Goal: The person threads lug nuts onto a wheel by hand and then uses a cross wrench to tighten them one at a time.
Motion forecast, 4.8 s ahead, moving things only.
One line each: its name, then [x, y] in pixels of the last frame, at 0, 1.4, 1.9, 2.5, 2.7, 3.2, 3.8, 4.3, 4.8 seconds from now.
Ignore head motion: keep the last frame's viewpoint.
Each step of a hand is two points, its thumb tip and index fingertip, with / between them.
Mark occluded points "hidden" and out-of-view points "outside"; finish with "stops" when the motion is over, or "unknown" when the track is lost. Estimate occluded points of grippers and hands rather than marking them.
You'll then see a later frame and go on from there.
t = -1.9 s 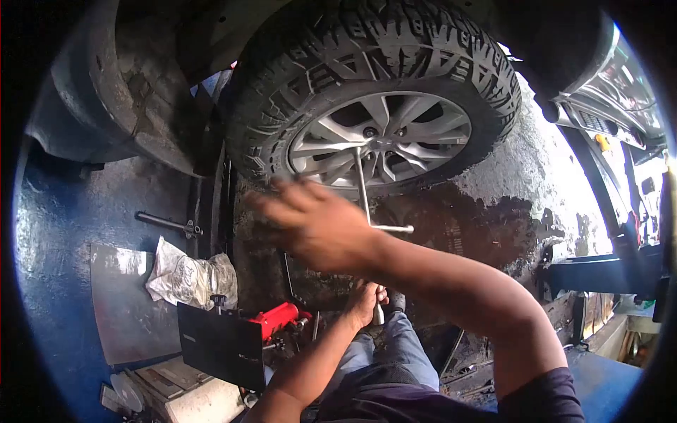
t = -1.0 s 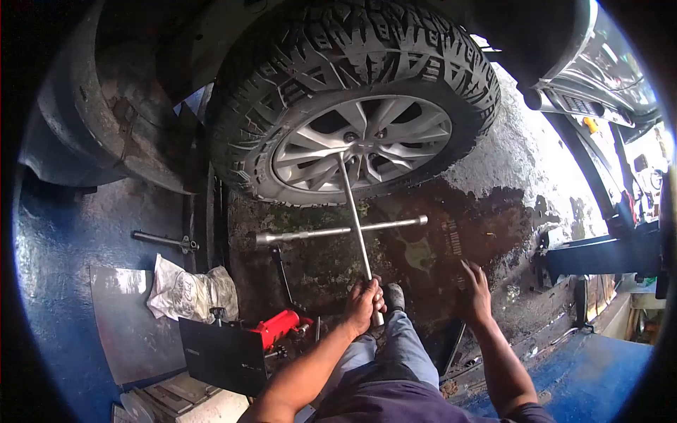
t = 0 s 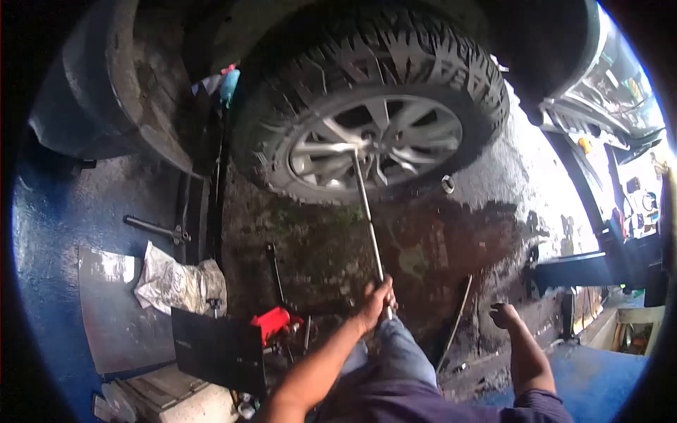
silver cross lug wrench: [370, 222] [409, 242] [414, 210] [418, 212] [425, 209] [423, 208] [426, 210] [432, 206] [423, 242]
left hand: [389, 278]/[390, 285] [411, 298]/[415, 306] [412, 268]/[420, 278] [433, 258]/[434, 269] [442, 254]/[444, 266] [444, 267]/[448, 276] [444, 266]/[446, 274] [443, 266]/[444, 274] [435, 300]/[436, 305]
right hand: [490, 312]/[489, 307] [485, 224]/[484, 221] [446, 181]/[445, 174] [493, 327]/[494, 327] [467, 315]/[465, 315] [445, 210]/[440, 191] [461, 229]/[466, 211] [450, 187]/[455, 176] [446, 222]/[449, 215]

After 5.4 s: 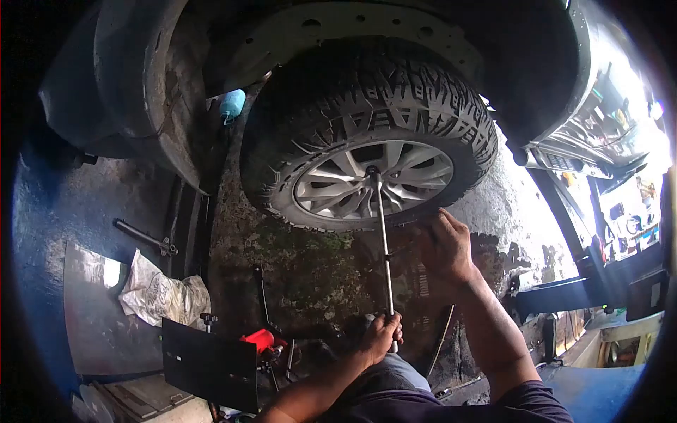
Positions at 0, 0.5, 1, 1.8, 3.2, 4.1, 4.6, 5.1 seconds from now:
silver cross lug wrench: [386, 257] [392, 246] [389, 246] [389, 245] [393, 244] [403, 248] [414, 246] [414, 246]
left hand: [398, 315]/[400, 321] [408, 303]/[409, 307] [402, 290]/[402, 296] [403, 303]/[407, 316] [409, 288]/[410, 300] [407, 294]/[414, 304] [426, 306]/[428, 319] [427, 291]/[428, 304]
right hand: [417, 231]/[421, 225] [438, 247]/[434, 237] [433, 334]/[432, 332] [439, 278]/[447, 251] [448, 234]/[451, 219] [473, 237]/[475, 238] [447, 247]/[448, 231] [463, 376]/[464, 379]

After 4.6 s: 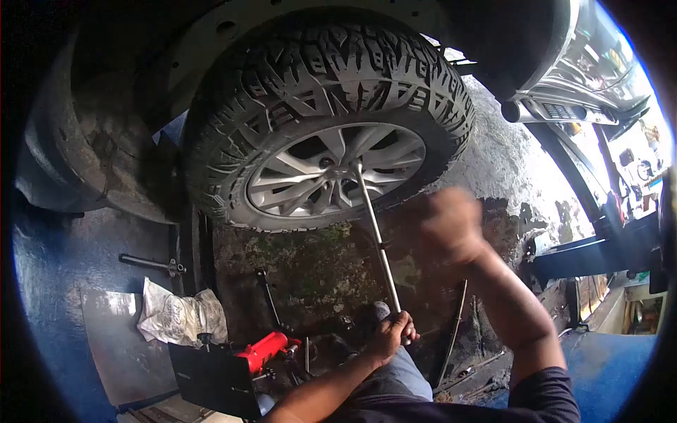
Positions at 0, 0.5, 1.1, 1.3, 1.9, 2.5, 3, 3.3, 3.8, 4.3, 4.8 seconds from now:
left hand: [406, 311]/[411, 324] [405, 295]/[408, 309] [407, 288]/[410, 300] [407, 286]/[410, 298] [404, 286]/[414, 297] [399, 293]/[405, 307] [399, 287]/[402, 302] [401, 277]/[405, 291] [401, 276]/[407, 286] [408, 288]/[411, 303] [405, 281]/[410, 292]
right hand: [418, 244]/[418, 224] [474, 366]/[476, 368] [471, 287]/[482, 262] [447, 242]/[453, 222] [411, 321]/[398, 331] [411, 254]/[412, 220] [437, 327]/[439, 320] [457, 306]/[459, 298] [407, 225]/[402, 201] [477, 281]/[479, 266] [468, 332]/[471, 329]

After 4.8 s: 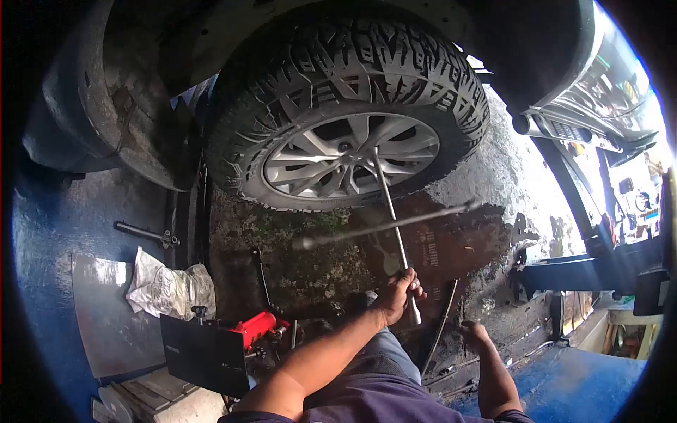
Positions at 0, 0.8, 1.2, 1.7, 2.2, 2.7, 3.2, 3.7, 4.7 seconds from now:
silver cross lug wrench: [396, 223] [397, 228] [360, 261] [336, 244] [348, 241] [345, 241] [343, 242] stops
left hand: [411, 267]/[414, 278] [410, 270]/[410, 280] [377, 302]/[378, 311] [354, 289]/[361, 296] [365, 290]/[365, 303] [356, 284]/[357, 295] [352, 282]/[356, 290] [355, 276]/[355, 287] [347, 267]/[351, 273]
right hand: [459, 326]/[462, 324] [447, 187]/[462, 192] [415, 236]/[425, 231] [354, 234]/[358, 230] [464, 346]/[468, 346] [448, 346]/[454, 340] [382, 261]/[391, 225] [367, 299]/[368, 300] [329, 251]/[326, 214]

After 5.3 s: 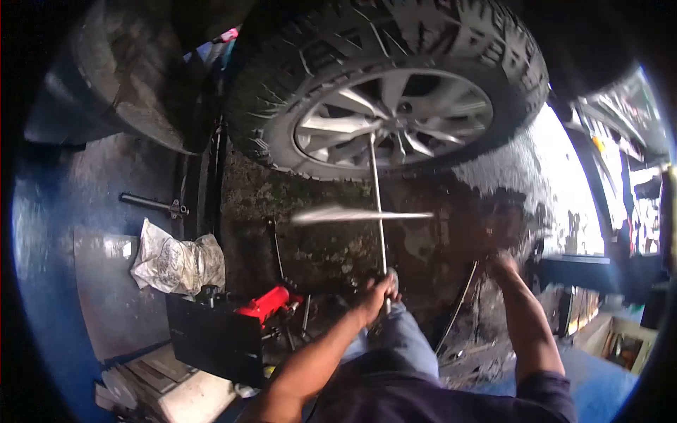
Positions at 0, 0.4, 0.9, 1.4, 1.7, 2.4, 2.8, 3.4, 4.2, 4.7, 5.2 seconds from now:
left hand: [391, 274]/[389, 290] [397, 264]/[397, 278] [392, 258]/[394, 268] [390, 254]/[394, 265] [390, 251]/[395, 261] [397, 252]/[396, 262] [399, 260]/[413, 258] [400, 255]/[402, 257] [376, 251]/[392, 259] [311, 220]/[343, 208] [286, 204]/[303, 206]
right hand: [482, 258]/[483, 250] [480, 333]/[483, 339] [500, 244]/[517, 218] [441, 192]/[457, 129] [379, 208]/[366, 161] [445, 272]/[452, 248] [291, 234]/[282, 224] [412, 229]/[412, 208] [450, 202]/[445, 190] [457, 182]/[456, 179] [432, 183]/[431, 188]

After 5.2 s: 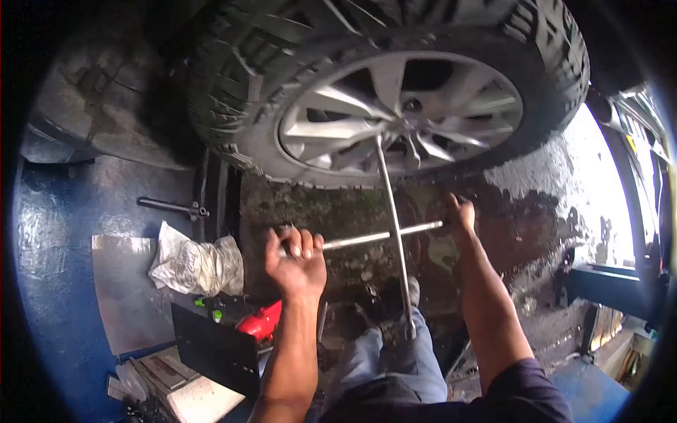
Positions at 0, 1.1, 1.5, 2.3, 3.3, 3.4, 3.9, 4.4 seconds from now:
silver cross lug wrench: [396, 234] [386, 233] [387, 234] [385, 248] [391, 245] [389, 241] [395, 233] [395, 235]
left hand: [265, 230]/[282, 234] [392, 306]/[408, 312] [405, 307]/[419, 324] [406, 329]/[414, 348] [388, 321]/[405, 340] [386, 327]/[404, 344] [395, 331]/[408, 343] [406, 328]/[413, 339]
right hand: [453, 194]/[452, 199] [464, 196]/[462, 198] [447, 197]/[444, 206] [437, 227]/[434, 234] [510, 211]/[511, 194] [520, 205]/[513, 199] [478, 244]/[479, 243] [508, 282]/[564, 188]

